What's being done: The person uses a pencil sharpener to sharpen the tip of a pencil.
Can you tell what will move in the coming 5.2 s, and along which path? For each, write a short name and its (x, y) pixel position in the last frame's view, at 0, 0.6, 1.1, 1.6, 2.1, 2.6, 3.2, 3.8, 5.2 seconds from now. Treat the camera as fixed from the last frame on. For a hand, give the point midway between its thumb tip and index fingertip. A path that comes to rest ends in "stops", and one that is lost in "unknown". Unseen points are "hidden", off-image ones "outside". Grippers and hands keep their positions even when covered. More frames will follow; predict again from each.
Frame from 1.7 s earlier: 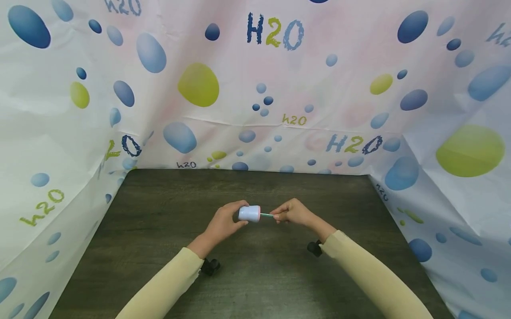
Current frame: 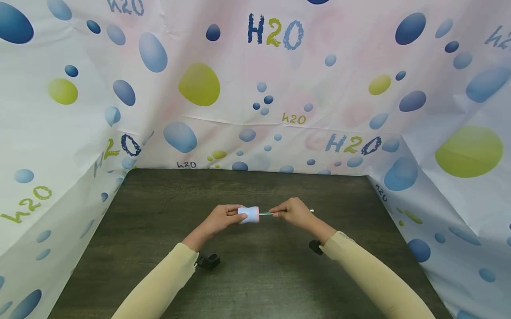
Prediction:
left hand: (245, 213) (248, 211) (246, 196) (245, 213) (247, 211) (248, 215) (246, 208) (242, 207) (249, 212)

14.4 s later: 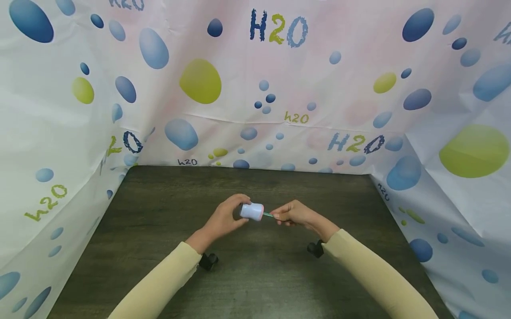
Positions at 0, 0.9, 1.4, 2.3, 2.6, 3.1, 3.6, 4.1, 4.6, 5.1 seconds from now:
light blue pencil sharpener with pink top: (252, 211) (252, 213) (254, 213) (254, 216) (254, 214) (244, 208) (246, 209) (247, 209) (237, 202) (233, 198)
left hand: (249, 213) (246, 210) (248, 211) (249, 218) (249, 217) (239, 212) (242, 213) (242, 211) (234, 204) (232, 202)
right hand: (272, 216) (272, 213) (273, 213) (274, 215) (274, 215) (283, 213) (281, 213) (282, 211) stops

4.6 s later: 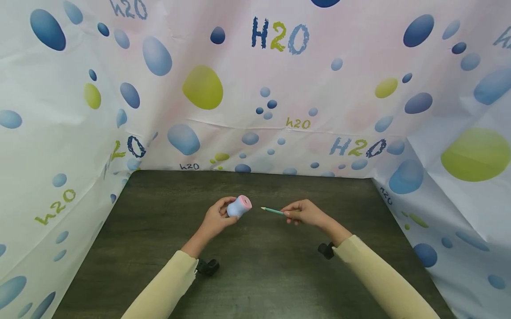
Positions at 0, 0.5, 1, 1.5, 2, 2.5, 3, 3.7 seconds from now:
green pencil: (287, 214) (286, 214) (288, 220) (281, 220) (274, 219) stops
right hand: (282, 214) (282, 213) (282, 215) (277, 215) (271, 214) stops

